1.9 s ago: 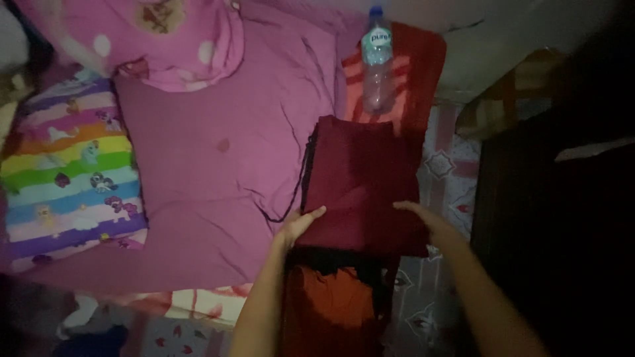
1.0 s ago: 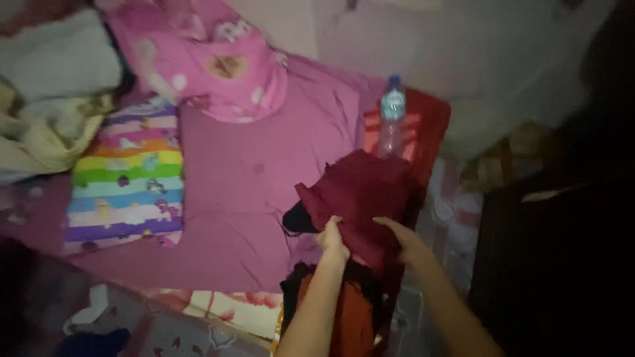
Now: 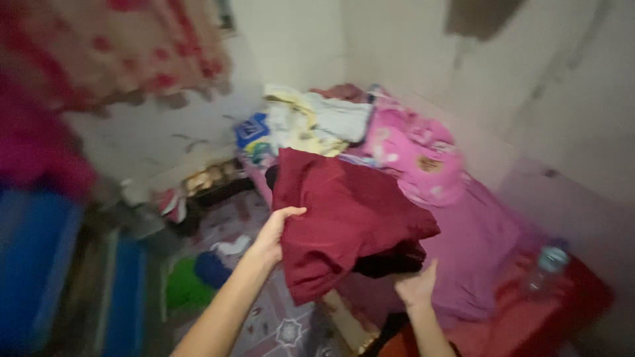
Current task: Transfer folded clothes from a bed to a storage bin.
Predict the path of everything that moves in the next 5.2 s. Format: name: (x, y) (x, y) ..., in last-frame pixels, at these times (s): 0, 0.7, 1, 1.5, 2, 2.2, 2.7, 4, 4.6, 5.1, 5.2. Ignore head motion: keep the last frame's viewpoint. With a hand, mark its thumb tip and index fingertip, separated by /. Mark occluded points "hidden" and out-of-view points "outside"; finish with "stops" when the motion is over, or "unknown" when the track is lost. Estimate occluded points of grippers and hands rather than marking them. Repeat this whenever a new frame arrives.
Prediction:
folded maroon and black clothes: (342, 220) (194, 278) outside hidden hidden hidden hidden hidden hidden hidden hidden
left hand: (302, 211)/(312, 211) outside unknown
right hand: (436, 255)/(403, 242) (278, 200)/(268, 217) (152, 261)/(135, 274) unknown

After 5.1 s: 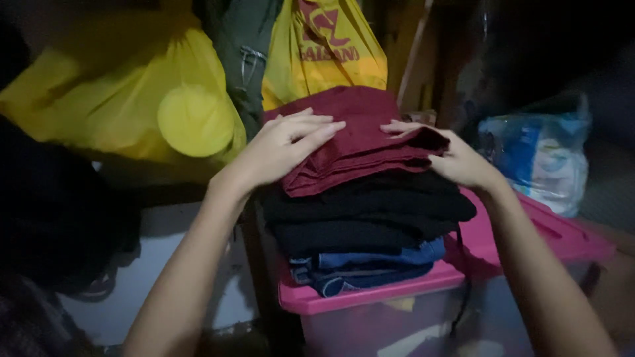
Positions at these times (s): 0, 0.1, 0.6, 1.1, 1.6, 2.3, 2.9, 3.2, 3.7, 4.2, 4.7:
folded maroon and black clothes: (355, 147) (359, 145) (370, 131) stops
left hand: (329, 133)/(339, 125) (326, 140)/(338, 133) (433, 281)/(442, 234) outside outside outside outside outside outside outside outside
right hand: (411, 160)/(389, 136) (419, 166)/(400, 136) (498, 239)/(505, 189) outside outside unknown

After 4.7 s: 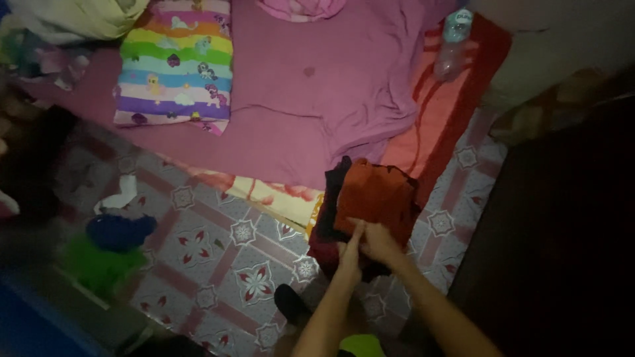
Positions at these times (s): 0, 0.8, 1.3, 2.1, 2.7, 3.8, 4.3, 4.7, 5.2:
folded orange and black clothes: (372, 203) (361, 206) (317, 241) outside hidden hidden hidden hidden hidden
left hand: (357, 227)/(346, 233) (342, 226)/(332, 213) (258, 294)/(265, 251) outside unknown
right hand: (358, 241)/(349, 218) (364, 233)/(362, 213) (379, 192)/(361, 179) (142, 266)/(146, 268) unknown

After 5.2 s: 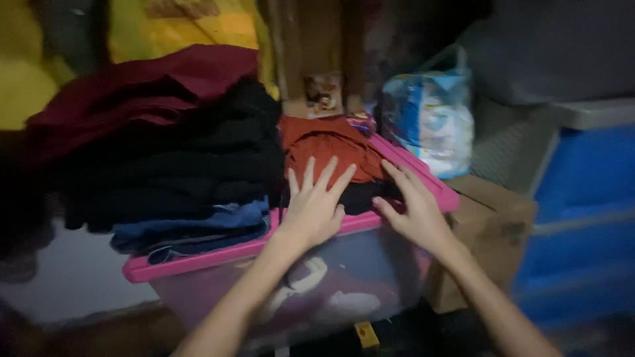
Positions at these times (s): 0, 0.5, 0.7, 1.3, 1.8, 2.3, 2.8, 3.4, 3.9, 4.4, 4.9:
left hand: (341, 209)/(351, 165) outside/(523, 337) outside unknown
right hand: (377, 202)/(387, 161) outside/(552, 317) outside unknown

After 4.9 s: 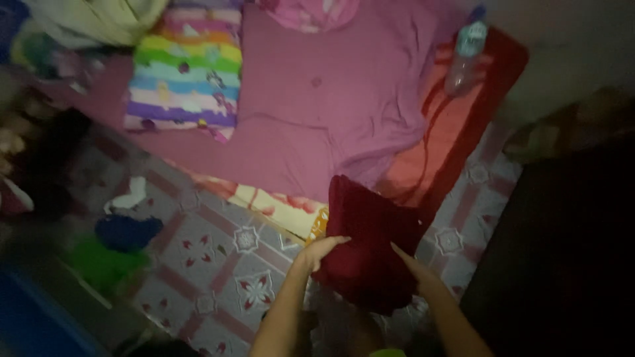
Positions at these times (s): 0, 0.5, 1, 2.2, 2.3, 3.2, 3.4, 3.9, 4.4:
folded dark red clothes: (371, 246) (364, 220) (256, 235) hidden hidden hidden hidden hidden hidden
left hand: (349, 239)/(344, 234) (336, 226)/(336, 229) (145, 344)/(181, 286) unknown
right hand: (392, 244)/(398, 250) (401, 220)/(378, 227) (278, 264)/(285, 248) unknown

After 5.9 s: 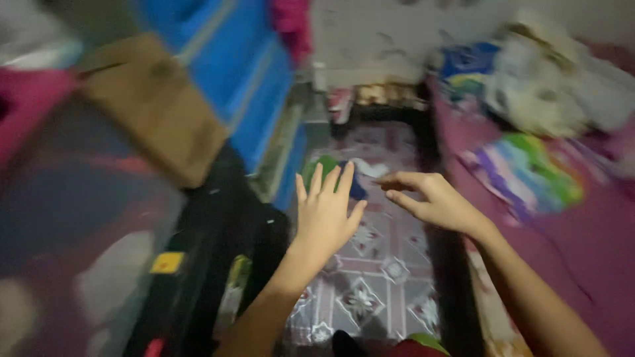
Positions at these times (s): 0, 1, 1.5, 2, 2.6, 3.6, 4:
folded yellow floral garment: hidden (519, 345) (516, 351) outside outside (474, 223) (428, 214)
left hand: (363, 204)/(348, 162) (508, 303)/(509, 294) (489, 314)/(490, 292) (503, 326)/(502, 315) (507, 332)/(513, 312) (483, 188)/(512, 161) (443, 163)/(467, 101)
right hand: (388, 195)/(379, 180) outside outside outside outside (496, 200)/(523, 148) (438, 167)/(429, 166)

